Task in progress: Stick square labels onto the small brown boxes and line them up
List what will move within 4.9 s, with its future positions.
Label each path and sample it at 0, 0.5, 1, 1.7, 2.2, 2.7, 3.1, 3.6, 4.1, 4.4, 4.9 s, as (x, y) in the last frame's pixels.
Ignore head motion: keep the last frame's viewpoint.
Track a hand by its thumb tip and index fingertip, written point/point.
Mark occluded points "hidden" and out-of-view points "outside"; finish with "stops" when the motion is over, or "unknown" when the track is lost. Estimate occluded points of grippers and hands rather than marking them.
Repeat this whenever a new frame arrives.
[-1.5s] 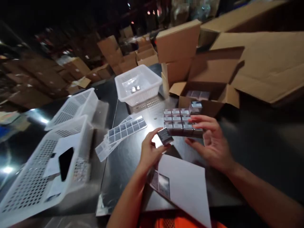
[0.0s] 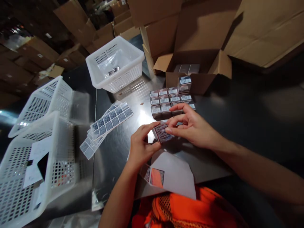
small brown box: (162, 132) (161, 132) (162, 132) (131, 118) (132, 117) (131, 117) (141, 121) (157, 129) (150, 128) (159, 133) (161, 135)
white backing sheet with square labels: (170, 175) (168, 174) (168, 174) (149, 147) (145, 145) (150, 139) (162, 145) (167, 165) (168, 165) (171, 170) (171, 171)
clear square printed label: (162, 132) (162, 131) (161, 131) (133, 115) (134, 114) (133, 114) (142, 118) hidden hidden hidden hidden
clear square printed label: (157, 177) (157, 177) (157, 178) (153, 151) (156, 147) (160, 140) (165, 132) (167, 132) (162, 129) (160, 133) (161, 134)
left hand: (159, 140)/(159, 123) (160, 139)/(158, 123) (160, 139)/(158, 123) (138, 121)/(125, 112) (139, 120)/(128, 110) (137, 121)/(128, 113) (145, 127)/(137, 116) (162, 138)/(156, 117) (159, 134)/(150, 119) (161, 138)/(155, 122) (160, 139)/(157, 124)
right hand: (165, 130)/(170, 112) (165, 129)/(170, 112) (163, 126)/(173, 109) (155, 153)/(148, 141) (157, 144)/(156, 148) unknown

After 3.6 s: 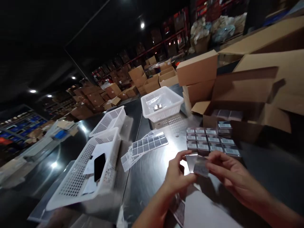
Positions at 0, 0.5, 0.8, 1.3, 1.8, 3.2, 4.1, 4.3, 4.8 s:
small brown box: (192, 163) (184, 160) (193, 167) (194, 169) (195, 170) (198, 172) (250, 117) (248, 118) (245, 122)
white backing sheet with square labels: (202, 211) (202, 211) (207, 220) (206, 220) (202, 216) (209, 219) (189, 199) (188, 196) (194, 196)
clear square printed label: (201, 166) (197, 163) (195, 167) (196, 169) (195, 171) (200, 172) hidden hidden hidden
left hand: (196, 175)/(190, 152) (193, 170)/(185, 153) (195, 176)/(189, 156) (194, 176)/(191, 159) (195, 177)/(193, 160) (199, 179)/(196, 160) (182, 162)/(182, 152) (177, 158)/(180, 150) (170, 155)/(171, 148)
right hand: (203, 161)/(208, 163) (202, 157)/(207, 159) (197, 164)/(202, 152) (198, 165)/(204, 151) (198, 165)/(204, 152) (198, 164)/(207, 151) (240, 118)/(244, 115) (234, 116)/(238, 113) (179, 187)/(175, 164)

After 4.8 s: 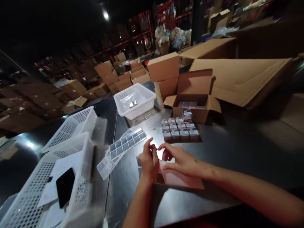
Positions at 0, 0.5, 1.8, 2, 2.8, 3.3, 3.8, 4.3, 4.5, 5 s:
small brown box: (187, 116) (187, 116) (186, 118) (161, 139) (169, 151) (169, 151) (169, 150) (154, 144) (152, 142) (147, 140)
white backing sheet with square labels: (175, 175) (171, 169) (187, 194) (180, 193) (189, 182) (188, 184) (188, 183) (169, 165) (171, 169) (176, 157)
clear square printed label: hidden (164, 161) (180, 106) (178, 113) (171, 150) (170, 150) (169, 150) (155, 143) (152, 141) (148, 139)
clear square printed label: hidden (169, 174) (169, 191) (171, 191) (179, 187) (179, 187) (180, 186) (171, 168) (169, 165) (172, 141)
left hand: (151, 147)/(152, 140) (147, 143)/(149, 142) (161, 147)/(162, 143) (170, 151)/(162, 139) (173, 157)/(165, 142) (174, 156)/(165, 142) (175, 156)/(165, 142) (160, 147)/(149, 137) (157, 146)/(146, 137) (153, 142)/(142, 136)
right hand: (162, 172)/(157, 153) (167, 161)/(164, 153) (186, 121)/(179, 109) (169, 142)/(163, 146) (174, 150)/(174, 135) (172, 149)/(175, 136) (172, 150)/(176, 136) (170, 165)/(171, 149) (169, 165)/(166, 157) (173, 170)/(171, 176)

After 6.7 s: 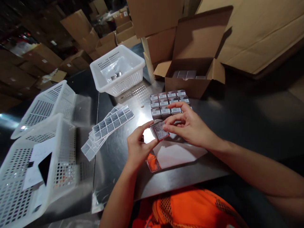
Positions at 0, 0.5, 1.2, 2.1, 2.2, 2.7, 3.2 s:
small brown box: (160, 131) (160, 130) (159, 131) (162, 140) (159, 144) (203, 62) (204, 69)
white backing sheet with square labels: (173, 155) (174, 156) (174, 155) (174, 173) (171, 175) (173, 169) (167, 162)
clear square printed label: (161, 130) (161, 130) (160, 131) (162, 140) (160, 144) hidden hidden
left hand: (161, 136)/(153, 122) (162, 136)/(153, 122) (161, 137)/(153, 123) (153, 130)/(155, 133) (154, 129)/(155, 135) (145, 126)/(149, 122) (142, 124)/(146, 122)
right hand: (163, 127)/(167, 109) (162, 128)/(169, 109) (161, 127)/(173, 105) (160, 142)/(151, 123) (161, 148)/(149, 128) (204, 64)/(202, 56) (195, 68)/(198, 61)

